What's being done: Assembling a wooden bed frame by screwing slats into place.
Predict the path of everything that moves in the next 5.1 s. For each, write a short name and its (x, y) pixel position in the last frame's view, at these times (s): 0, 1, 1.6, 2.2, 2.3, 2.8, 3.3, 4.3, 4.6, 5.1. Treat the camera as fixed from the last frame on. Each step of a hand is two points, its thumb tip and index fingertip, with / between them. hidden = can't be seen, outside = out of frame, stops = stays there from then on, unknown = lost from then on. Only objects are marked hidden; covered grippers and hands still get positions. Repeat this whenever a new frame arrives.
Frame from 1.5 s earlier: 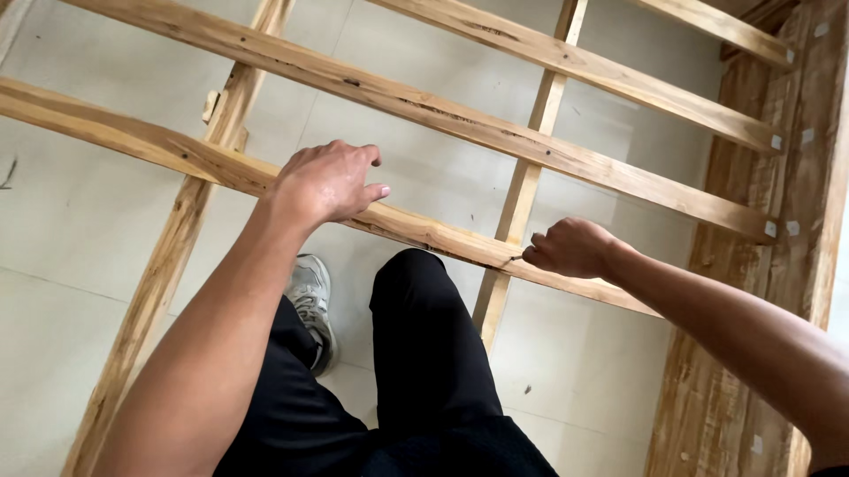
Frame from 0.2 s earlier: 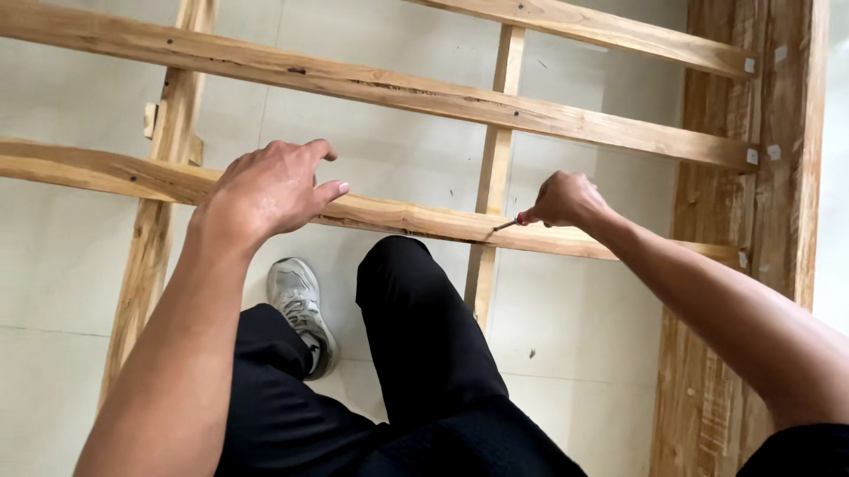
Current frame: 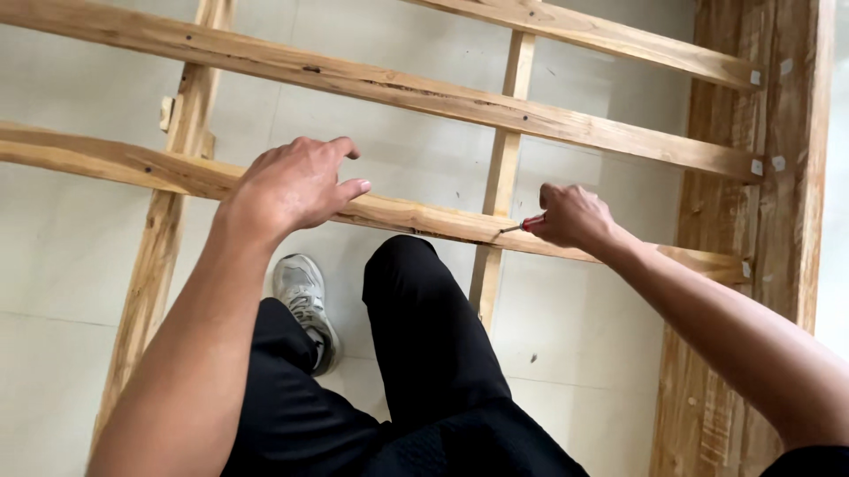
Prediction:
left hand: (356, 182)/(349, 159) (357, 188)/(351, 168) (363, 189)/(356, 168) (354, 180)/(350, 158) (354, 182)/(348, 159) (327, 186)/(318, 163) (327, 181)/(321, 163) (340, 177)/(333, 156) (334, 184)/(327, 162) (318, 184)/(309, 164)
right hand: (533, 230)/(545, 211) (534, 234)/(526, 226) (530, 232)/(527, 222) (522, 232)/(532, 215) (520, 233)/(537, 207) (551, 232)/(544, 225) (538, 233)/(528, 225) (524, 230)/(531, 216) (542, 241)/(535, 219) (546, 230)/(550, 219)

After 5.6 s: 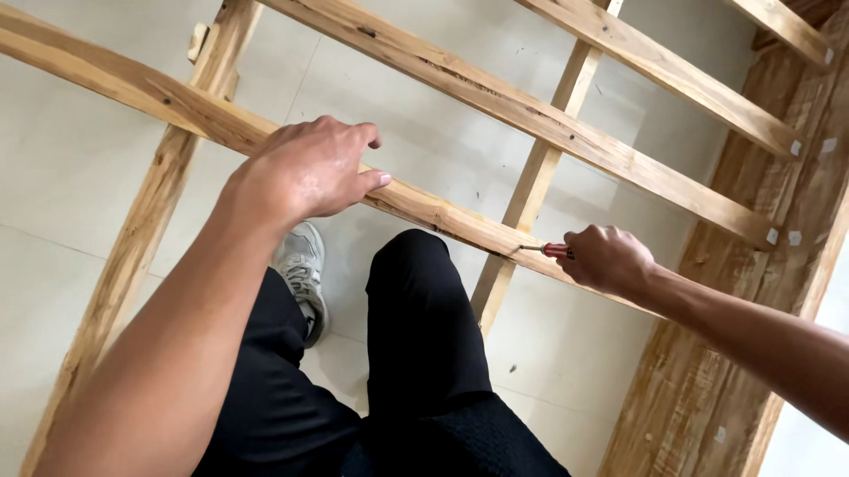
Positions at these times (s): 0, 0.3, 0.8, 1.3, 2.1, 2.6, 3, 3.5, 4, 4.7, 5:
left hand: (375, 180)/(370, 153) (374, 175)/(369, 148) (366, 177)/(358, 152) (331, 174)/(322, 152) (339, 165)/(327, 131) (345, 172)/(330, 138) (335, 169)/(330, 145) (357, 160)/(341, 130) (371, 156)/(355, 123) (342, 159)/(325, 128) (339, 157)/(323, 127)
right hand: (564, 265)/(579, 257) (558, 257)/(575, 262) (560, 271)/(563, 248) (571, 277)/(570, 261) (548, 254)/(583, 269) (557, 262)/(571, 242) (578, 261)/(560, 247) (551, 255)/(571, 262) (541, 256)/(571, 269) (572, 259)/(555, 251) (550, 258)/(545, 256)

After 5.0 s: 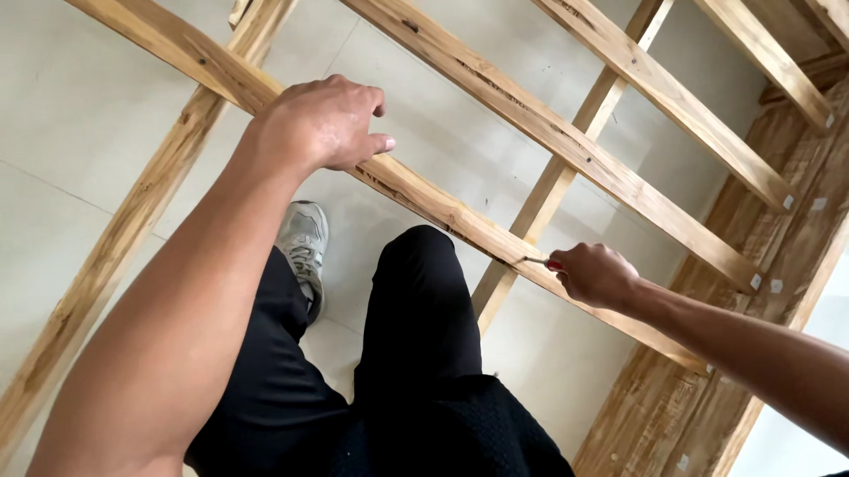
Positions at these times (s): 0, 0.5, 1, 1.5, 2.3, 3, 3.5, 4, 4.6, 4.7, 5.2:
red and white screwdriver: (553, 264) (552, 266) (550, 263) (553, 260) (573, 260) (593, 260) (598, 268) (583, 274) (593, 272) (598, 280) (589, 280)
left hand: (390, 142)/(374, 110) (402, 147)/(388, 114) (396, 147)/(380, 114) (413, 170)/(406, 145) (647, 262)/(649, 247) (619, 247)/(605, 268) (622, 266)/(603, 288) (587, 249)/(577, 278) (590, 245)/(587, 266) (595, 259)/(592, 280) (596, 266)/(583, 284)
right hand: (560, 271)/(554, 268) (549, 266)/(566, 272) (579, 273)/(554, 262) (551, 264)/(551, 243) (657, 253)/(651, 213) (591, 268)/(587, 273) (593, 272)/(589, 276) (595, 275)/(591, 275) stops

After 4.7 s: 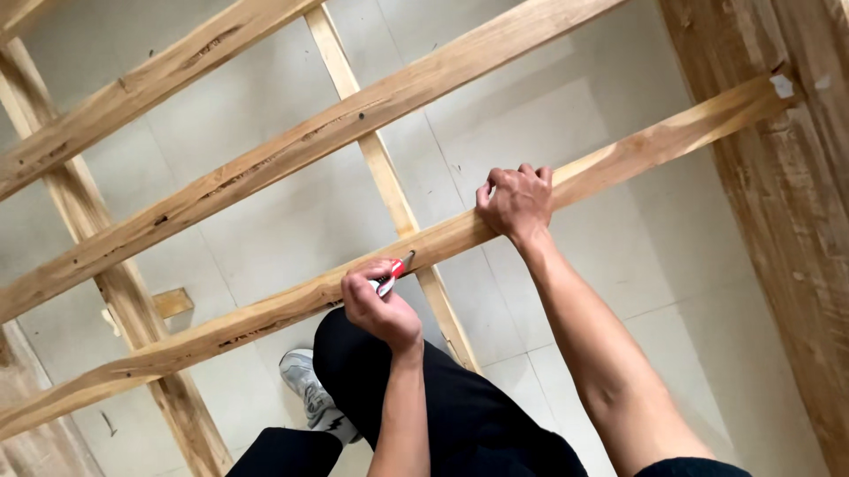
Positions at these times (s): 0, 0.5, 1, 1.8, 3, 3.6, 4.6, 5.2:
left hand: (352, 274)/(387, 280) (375, 266)/(400, 278) (391, 266)/(408, 282) (389, 256)/(399, 260) (379, 257)/(399, 285) (400, 248)/(397, 260) (340, 270)/(377, 281) (370, 259)/(397, 274)

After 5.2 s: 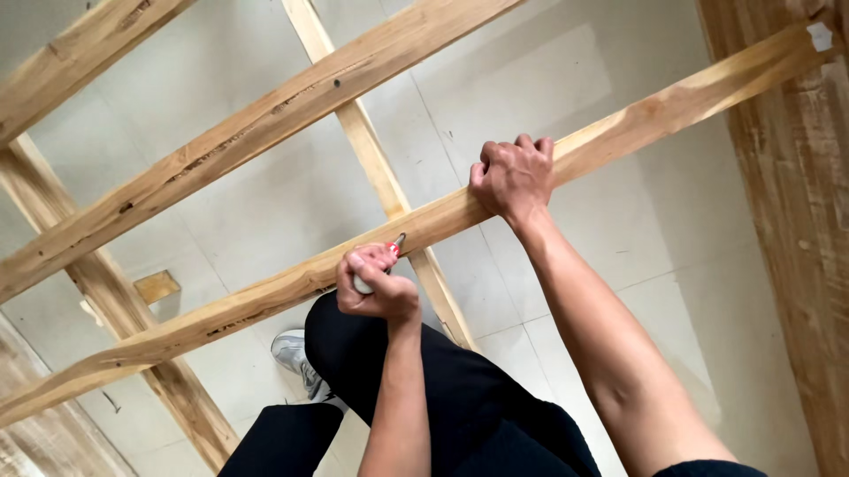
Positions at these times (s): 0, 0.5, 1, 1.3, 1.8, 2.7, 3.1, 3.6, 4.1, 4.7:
red and white screwdriver: (385, 260) (370, 268) (369, 268) (355, 262) (334, 276) (377, 264) (382, 256) (361, 281) (376, 256) (374, 266)
left hand: (352, 257)/(383, 270) (361, 246)/(384, 269) (391, 243)/(396, 267) (375, 255)/(370, 247) (353, 288)/(327, 262) (211, 445)/(185, 409) outside/(124, 436) outside/(119, 450) outside/(95, 466) outside/(91, 457)
right hand: (486, 168)/(488, 166) (485, 168)/(487, 166) (485, 165)/(486, 162) (423, 207)/(417, 173) (357, 306)/(327, 264) (393, 272)/(389, 254) (377, 268)/(395, 246) (371, 304)/(371, 263) (396, 251)/(380, 253) (375, 285)/(385, 256)

